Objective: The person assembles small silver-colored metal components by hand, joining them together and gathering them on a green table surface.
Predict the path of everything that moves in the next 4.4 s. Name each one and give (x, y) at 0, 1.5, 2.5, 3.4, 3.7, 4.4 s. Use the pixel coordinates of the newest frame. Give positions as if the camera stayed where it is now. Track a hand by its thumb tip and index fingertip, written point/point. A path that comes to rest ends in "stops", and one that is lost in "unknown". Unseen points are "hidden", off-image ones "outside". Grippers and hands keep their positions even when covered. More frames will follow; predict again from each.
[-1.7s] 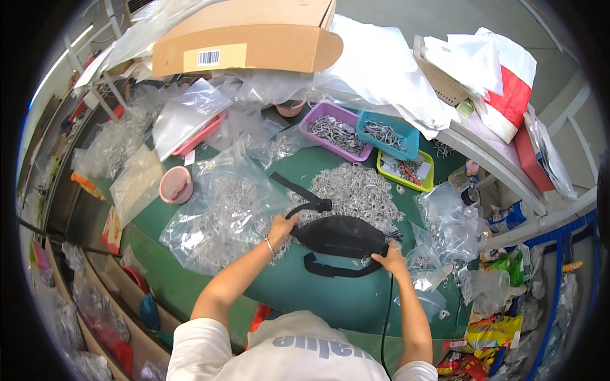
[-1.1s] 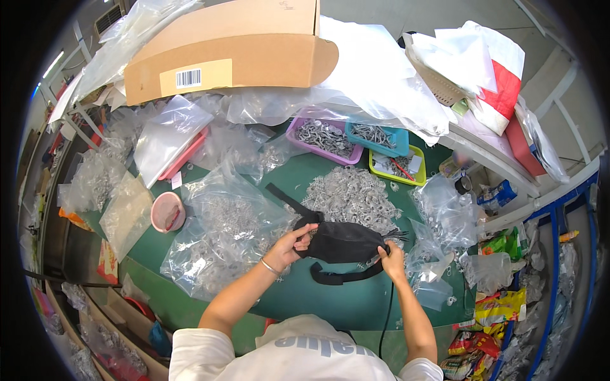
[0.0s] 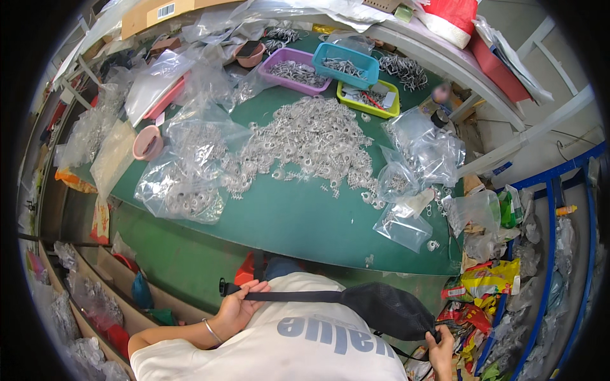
black waist bag: (389, 310) (375, 316) (382, 311) (363, 300) (374, 306) hidden
left hand: (246, 284)/(257, 281) (250, 311)/(257, 313) (239, 296)/(247, 302) (233, 285)/(251, 284) (222, 280)/(243, 277) (256, 285)/(252, 275)
right hand: (426, 335)/(432, 333) (369, 325)/(370, 326) (390, 342)/(390, 342) (267, 279)/(258, 267) (287, 267)/(289, 267) (288, 272)/(297, 281)

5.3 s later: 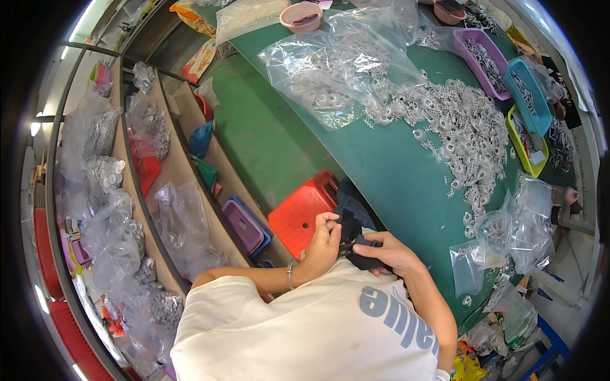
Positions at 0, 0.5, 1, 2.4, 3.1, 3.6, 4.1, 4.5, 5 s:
black waist bag: hidden hidden hidden (416, 312) (357, 344) (338, 334) (337, 313) (323, 303) (329, 311)
left hand: (338, 225)/(337, 218) (319, 222)/(320, 215) (326, 265)/(324, 252) (307, 235)/(308, 229) (350, 226)/(359, 212) (348, 206)/(341, 204) (337, 185)/(331, 183) (339, 171)/(336, 166) (349, 184)/(348, 177)
right hand: (355, 248)/(359, 256) (347, 251)/(347, 250) (338, 250)/(338, 252) (482, 255)/(497, 242) (362, 240)/(372, 218) (388, 296)/(403, 292) (274, 349)/(269, 343) outside outside

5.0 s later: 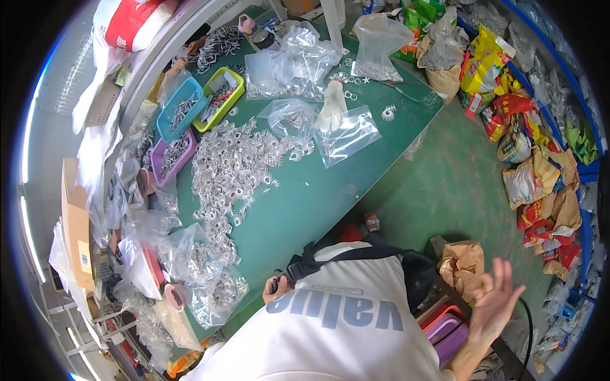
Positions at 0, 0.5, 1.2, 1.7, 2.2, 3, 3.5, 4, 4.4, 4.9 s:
black waist bag: (417, 275) (411, 259) (410, 248) hidden hidden hidden hidden hidden hidden hidden
left hand: (284, 279)/(280, 279) (287, 274)/(281, 274) (294, 299)/(286, 302) (286, 284)/(276, 286) (294, 289)/(282, 286) (294, 297)/(271, 289) (294, 292)/(275, 283) (312, 283)/(262, 290) (310, 280)/(267, 289) (301, 292)/(290, 287)
right hand: (524, 284)/(504, 266) (427, 210)/(423, 180) (434, 236)/(425, 223) (377, 253)/(365, 242) (306, 277)/(303, 275) (294, 262)/(277, 268) (297, 263)/(281, 272) (300, 267)/(285, 274) (303, 273)/(288, 277) (328, 258)/(301, 253)

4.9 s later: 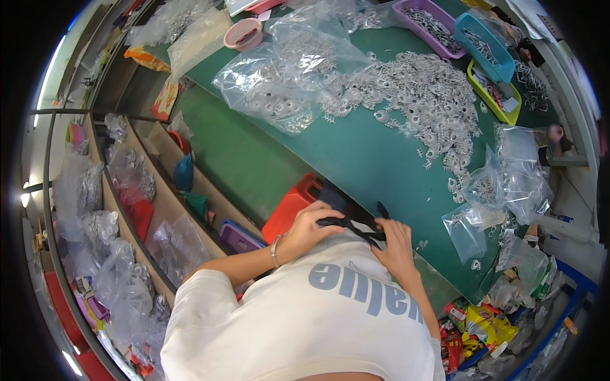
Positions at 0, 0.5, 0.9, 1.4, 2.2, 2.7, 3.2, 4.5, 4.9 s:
left hand: (340, 232)/(341, 214) (296, 247)/(295, 233) (313, 210)/(310, 208) (324, 177)/(331, 173) (235, 262)/(211, 275) (203, 283)/(191, 295) (248, 205)/(245, 208) (305, 193)/(315, 191) (395, 110)/(420, 119)
right hand: (375, 247)/(380, 220) (386, 280)/(389, 282) (369, 270)/(370, 268) (357, 242)/(354, 240) (273, 356)/(276, 351) (257, 360)/(260, 352) (315, 354)/(318, 339) (389, 224)/(388, 218) (462, 153)/(473, 146)

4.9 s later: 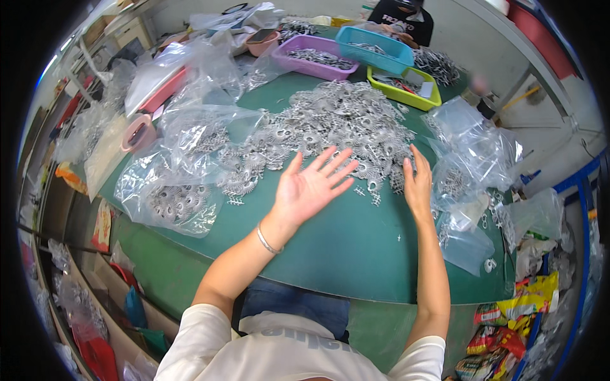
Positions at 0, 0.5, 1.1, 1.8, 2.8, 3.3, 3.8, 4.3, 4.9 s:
small bunch of silver fan-shaped pieces: hidden hidden hidden hidden hidden hidden (356, 186) (356, 186) (335, 195)
left hand: (302, 150)/(338, 146) (289, 297)/(292, 283) (305, 261)/(305, 255) (286, 263)/(286, 258) (286, 272)/(287, 267) stops
right hand: (407, 160)/(414, 146) (345, 329)/(329, 320) (322, 268)/(325, 258) (367, 282)/(356, 275) (379, 155)/(397, 140) (370, 194)/(381, 170) (376, 169)/(394, 154) (367, 167)/(390, 149) (321, 205)/(332, 180)

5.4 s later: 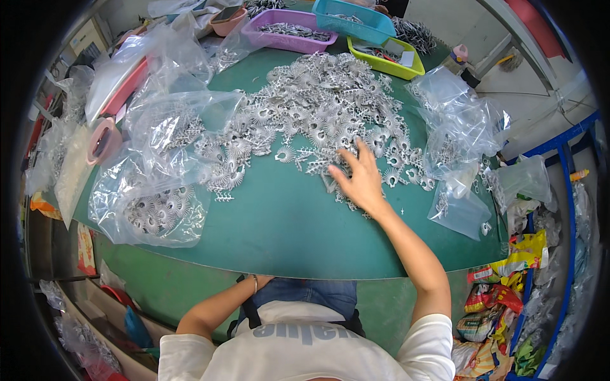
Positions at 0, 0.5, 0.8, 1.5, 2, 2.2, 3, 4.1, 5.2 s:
small silver lattice piece: hidden hidden (374, 195) (368, 237) (349, 244) (350, 248) (347, 258) (350, 259) (324, 244)
small bunch of silver fan-shaped pieces: (335, 177) (307, 204) (312, 207) stops
left hand: (286, 262)/(286, 253) (288, 259)/(288, 251) (300, 288)/(303, 272) (340, 260)/(346, 240) (343, 250)/(345, 237) (338, 252)/(340, 241) (336, 261)/(339, 253) (340, 266)/(344, 257) (312, 250)/(321, 240)
right hand: (331, 170)/(341, 151) (304, 237)/(301, 215) (381, 205)/(381, 193) (376, 235)/(361, 241) (354, 256)/(355, 243) (354, 255)/(355, 244) (358, 259)/(355, 251) (359, 260)/(360, 249) (372, 222)/(373, 213)

